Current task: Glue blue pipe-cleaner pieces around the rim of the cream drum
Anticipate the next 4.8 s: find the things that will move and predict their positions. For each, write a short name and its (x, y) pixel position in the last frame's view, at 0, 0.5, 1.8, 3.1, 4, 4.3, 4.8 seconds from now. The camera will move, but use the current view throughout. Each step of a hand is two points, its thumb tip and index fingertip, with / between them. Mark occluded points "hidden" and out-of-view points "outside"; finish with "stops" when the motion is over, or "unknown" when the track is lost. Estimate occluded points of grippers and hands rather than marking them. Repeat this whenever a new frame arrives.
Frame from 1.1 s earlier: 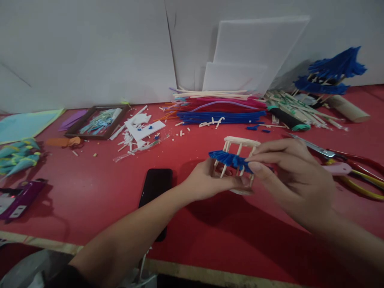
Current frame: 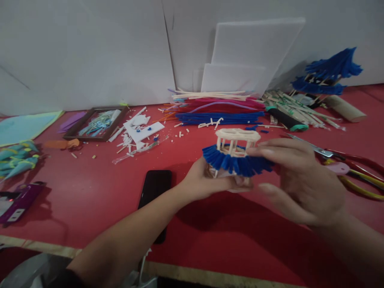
cream pipe-cleaner drum with blue fringe and white base: (236, 159) (233, 156) (234, 156) (241, 167) (250, 162) (247, 155) (248, 157)
left hand: (251, 184)/(241, 168) (251, 186)/(245, 151) (237, 179)/(230, 162) (227, 154)/(241, 183) (228, 149)/(239, 175) (239, 168)/(218, 156) (235, 169)/(233, 159)
right hand: (255, 177)/(255, 155) (256, 175)/(253, 176) (264, 170)/(269, 173) (260, 145)/(262, 145) (266, 131)/(264, 139) (269, 127)/(262, 131) (273, 131)/(271, 134)

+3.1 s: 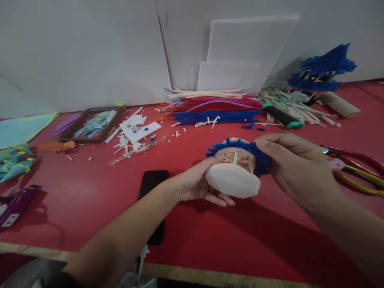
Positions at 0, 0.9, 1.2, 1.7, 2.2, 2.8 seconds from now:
cream pipe-cleaner drum with blue fringe and white base: (237, 166) (246, 161) (243, 154) (244, 155) (240, 156) (240, 152)
left hand: (223, 153)/(238, 181) (224, 148)/(236, 174) (235, 167)/(215, 155) (231, 168)/(229, 158) (234, 164)/(221, 159) (232, 162)/(218, 155)
right hand: (255, 143)/(258, 143) (262, 129)/(260, 137) (265, 125)/(258, 129) (268, 129)/(266, 132) (260, 129)/(262, 140) (272, 122)/(259, 131)

